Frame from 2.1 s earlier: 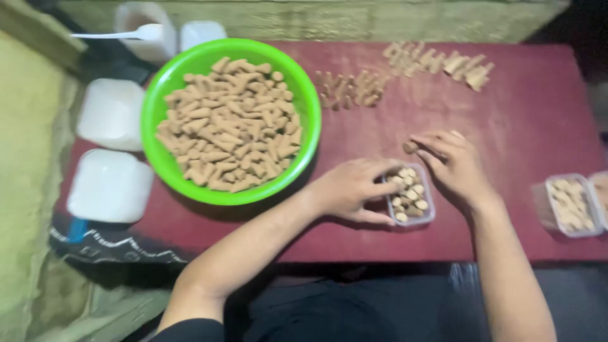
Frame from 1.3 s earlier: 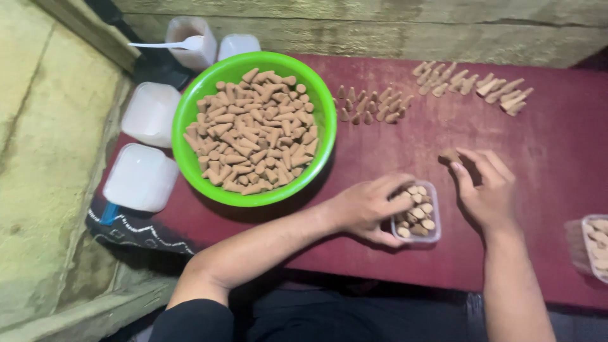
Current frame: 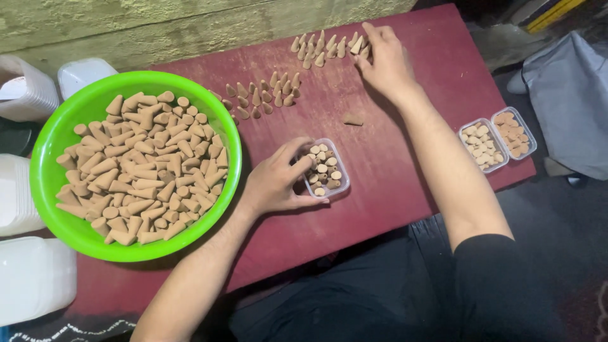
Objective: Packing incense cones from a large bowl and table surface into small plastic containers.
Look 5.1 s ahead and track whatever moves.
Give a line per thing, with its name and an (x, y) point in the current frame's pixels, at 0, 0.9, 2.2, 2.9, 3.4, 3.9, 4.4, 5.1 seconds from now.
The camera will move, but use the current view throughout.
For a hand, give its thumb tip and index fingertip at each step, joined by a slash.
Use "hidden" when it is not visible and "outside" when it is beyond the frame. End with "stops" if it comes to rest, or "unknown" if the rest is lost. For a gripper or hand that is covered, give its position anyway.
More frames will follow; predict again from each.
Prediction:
light tan incense cone: hidden (351, 134) (335, 163) (330, 159) (323, 161) stops
left hand: (327, 206)/(310, 166) (326, 197)/(310, 166) (328, 195)/(323, 163) (330, 192)/(316, 161) stops
right hand: (354, 57)/(365, 21) (342, 141)/(346, 131) (339, 164)/(341, 155) (333, 163)/(335, 158) (327, 161)/(326, 160) (321, 170)/(323, 170) stops

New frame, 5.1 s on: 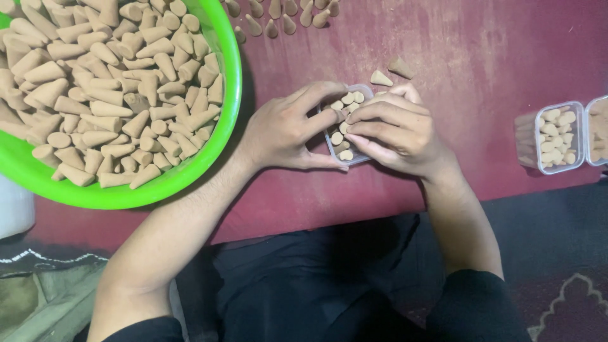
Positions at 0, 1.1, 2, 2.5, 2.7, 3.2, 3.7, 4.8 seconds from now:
left hand: (352, 165)/(336, 121) (343, 127)/(346, 91) (343, 133)/(350, 92) (339, 112)/(347, 91) (341, 121)/(343, 92) (333, 147)/(343, 85) (335, 144)/(343, 85) (335, 137)/(345, 126)
right hand: (348, 132)/(348, 134) (411, 37)/outside (381, 102)/(378, 80) (352, 149)/(352, 135) (344, 142)/(347, 132) (340, 144)/(349, 134) (343, 140)/(347, 130) (369, 119)/(363, 114)

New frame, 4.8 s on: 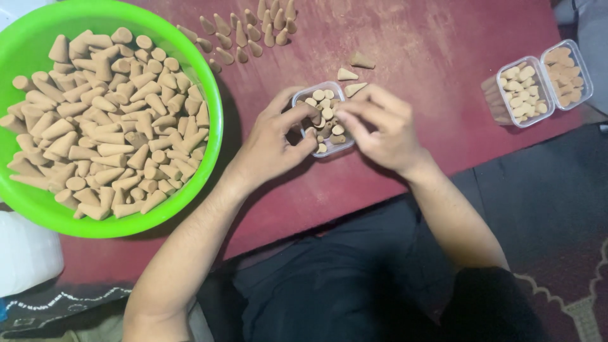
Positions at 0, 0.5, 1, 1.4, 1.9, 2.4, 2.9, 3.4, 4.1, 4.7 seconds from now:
light tan incense cone: (347, 75) (348, 83) (335, 129) (318, 130) (318, 133) (321, 134) hidden hidden hidden hidden
light tan incense cone: (354, 88) (354, 88) (354, 88) (354, 88) (354, 88) (354, 88) (354, 88) (357, 104) (329, 146) (325, 147)
left hand: (313, 134)/(318, 121) (309, 133)/(315, 121) (309, 134)/(311, 122) (310, 136)/(312, 122) (307, 135)/(310, 124) (312, 131)/(314, 89) (313, 130)/(305, 95) (312, 129)/(305, 98) stops
right hand: (338, 110)/(332, 107) (342, 83)/(342, 78) (337, 132)/(336, 120) (323, 133)/(316, 135) (323, 136)/(322, 142) (331, 137)/(328, 144) (360, 93)/(354, 77) (360, 104)/(365, 100) (325, 151)/(331, 150) (327, 155)/(327, 150)

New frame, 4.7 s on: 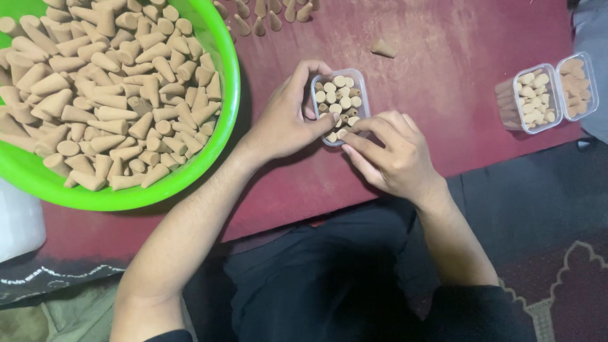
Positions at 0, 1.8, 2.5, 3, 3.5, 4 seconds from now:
small clear plastic container of cones: (340, 106) (342, 108) (339, 110) (340, 111) (346, 114) (353, 111)
light tan incense cone: hidden outside (347, 132) (342, 139) (357, 132) hidden
left hand: (332, 118)/(330, 81) (336, 138)/(333, 79) (334, 140)/(334, 74) (330, 139)/(334, 74) (340, 131)/(342, 75) (349, 128)/(344, 82)
right hand: (345, 143)/(345, 138) (404, 8)/outside (351, 139)/(346, 130) (345, 149)/(345, 143) (369, 155)/(372, 139) (364, 156)/(359, 142)

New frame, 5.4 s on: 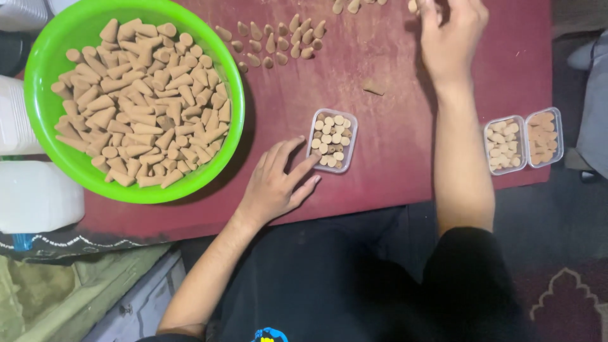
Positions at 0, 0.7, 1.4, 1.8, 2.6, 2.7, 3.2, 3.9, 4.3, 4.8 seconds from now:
light tan incense cone: (413, 6) (378, 165) (362, 155) (360, 155) (361, 157) (358, 155) (362, 158) stops
left hand: (318, 177)/(315, 154) (326, 153)/(333, 108) (336, 181)/(337, 164) (338, 176)/(333, 159) (336, 153)/(337, 155) (335, 152)/(336, 155) (332, 150)/(333, 155) (341, 151)/(339, 146) (343, 146)/(340, 144) (335, 163)/(329, 152)
right hand: (422, 4)/(423, 9) (374, 168)/(383, 162) (365, 159)/(339, 157) (363, 157)/(343, 156) (363, 159)/(347, 159) (361, 159)/(347, 160) (361, 160)/(350, 166) (363, 160)/(351, 168) stops

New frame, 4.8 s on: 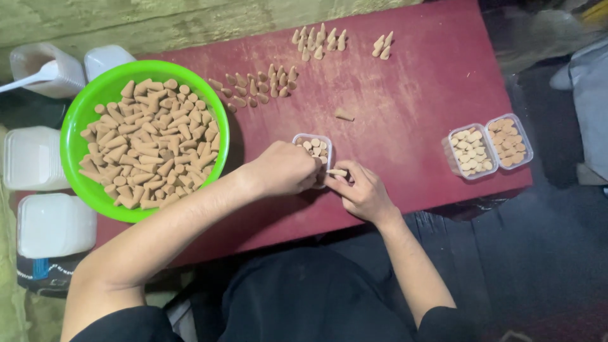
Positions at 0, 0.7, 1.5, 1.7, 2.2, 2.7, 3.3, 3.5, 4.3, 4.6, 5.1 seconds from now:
light tan incense cone: (337, 173) (335, 171) (334, 170) (334, 170) (336, 179) (305, 177) (306, 182) (304, 181) (307, 184) stops
left hand: (312, 179)/(307, 171) (308, 187)/(308, 183) (297, 183)/(305, 179) (297, 184)/(303, 181) (299, 189)/(305, 181) (300, 187)/(305, 181) (299, 186)/(300, 177) (299, 185)/(300, 177) (302, 187)/(302, 176) (303, 187)/(302, 179) (304, 195)/(302, 179)
right hand: (338, 174)/(324, 180) (336, 172)/(320, 175) (336, 171)/(317, 173) (337, 172)/(317, 174) (336, 177)/(331, 172) (314, 179)/(308, 174) (305, 188)/(313, 179) (308, 187)/(307, 181) (313, 188)/(305, 184) (314, 189)/(310, 182) (314, 195)/(308, 188)

